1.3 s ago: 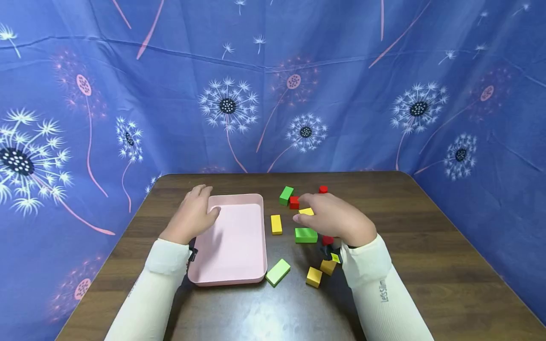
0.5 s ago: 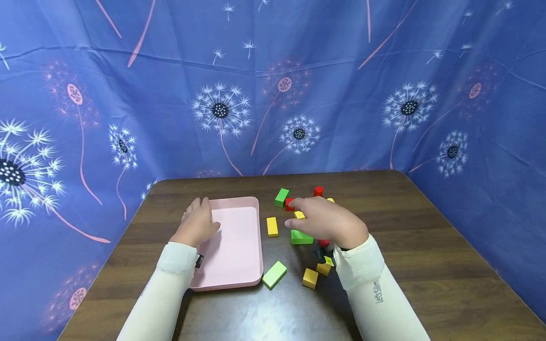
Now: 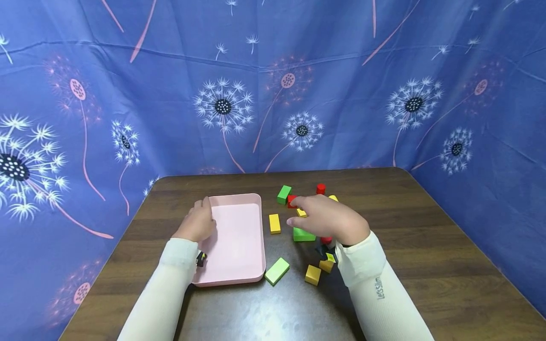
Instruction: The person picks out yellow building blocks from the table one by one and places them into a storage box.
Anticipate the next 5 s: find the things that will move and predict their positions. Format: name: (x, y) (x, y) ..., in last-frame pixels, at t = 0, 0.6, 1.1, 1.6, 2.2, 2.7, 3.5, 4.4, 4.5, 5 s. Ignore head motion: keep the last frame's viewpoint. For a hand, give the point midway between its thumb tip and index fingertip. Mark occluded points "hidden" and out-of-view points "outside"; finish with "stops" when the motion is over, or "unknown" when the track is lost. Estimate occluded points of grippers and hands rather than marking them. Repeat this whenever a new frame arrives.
right hand: (294, 216) (295, 214) (291, 218) (278, 235) (273, 238) (269, 241) (273, 236) (276, 234) (275, 233) (270, 226)

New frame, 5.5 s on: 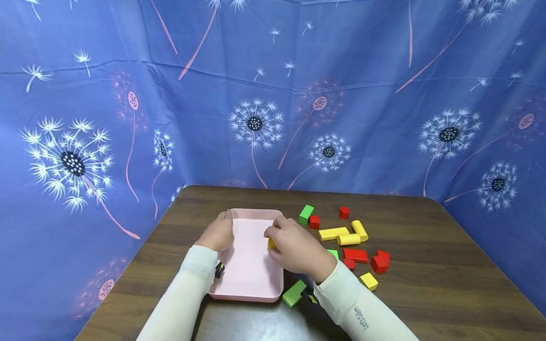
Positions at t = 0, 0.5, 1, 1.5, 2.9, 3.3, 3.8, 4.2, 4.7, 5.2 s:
short yellow rectangular block: (272, 242) (266, 251) (262, 261) (264, 262) (265, 267) stops
right hand: (274, 246) (269, 254) (266, 265) (266, 265) (270, 272) (271, 273) (274, 267) (277, 256) (286, 244) (293, 239)

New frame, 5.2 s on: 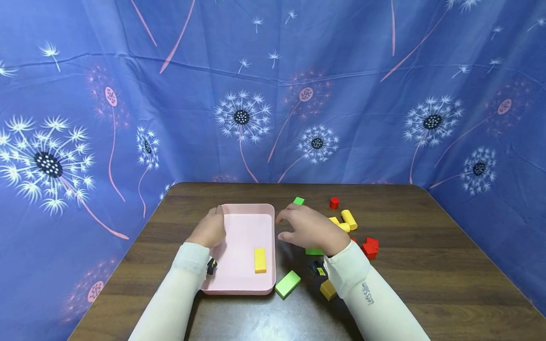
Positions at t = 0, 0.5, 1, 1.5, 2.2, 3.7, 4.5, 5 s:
right hand: (283, 232) (290, 227) (296, 227) (302, 225) (308, 227) (316, 222) (317, 226) (318, 229)

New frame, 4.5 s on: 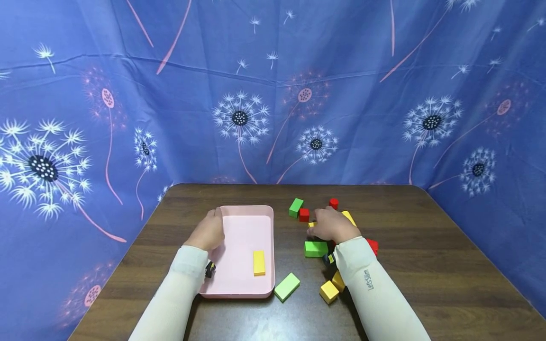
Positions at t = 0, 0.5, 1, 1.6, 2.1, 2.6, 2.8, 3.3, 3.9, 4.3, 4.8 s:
long yellow rectangular block: (314, 224) (314, 224) (314, 224) (317, 225) (318, 225) (317, 224) (317, 222) (317, 221) (312, 219) (303, 217) (293, 219)
right hand: (316, 228) (317, 231) (316, 230) (325, 228) (326, 227) (324, 226) (325, 226) (324, 226) (316, 222) (309, 220) (298, 220)

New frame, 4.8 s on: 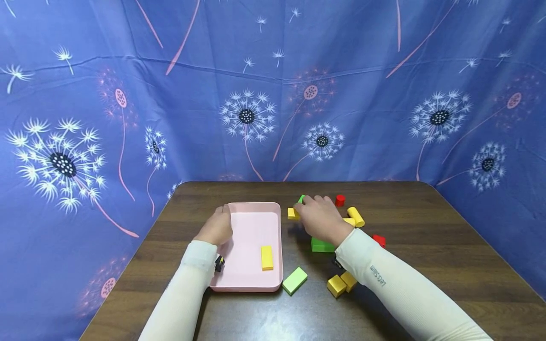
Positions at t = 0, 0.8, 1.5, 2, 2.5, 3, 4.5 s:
long yellow rectangular block: (299, 214) (285, 220) (274, 225) (269, 229) (264, 232) (261, 232) (260, 235)
right hand: (304, 216) (290, 224) (279, 228) (271, 236) (267, 240) stops

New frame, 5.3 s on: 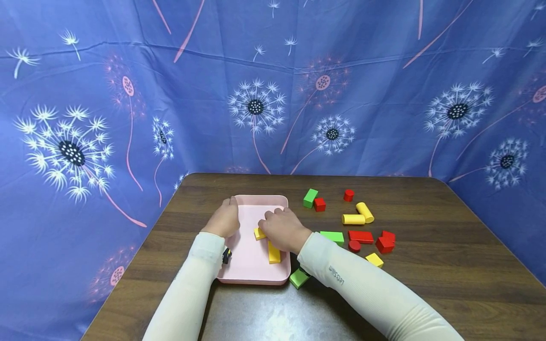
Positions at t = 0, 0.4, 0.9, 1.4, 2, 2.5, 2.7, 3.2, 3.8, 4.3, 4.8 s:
right hand: (271, 233) (271, 233) (272, 231) (272, 232) (272, 232) (272, 233) (273, 230) (276, 223) (289, 219) (293, 219) (301, 219)

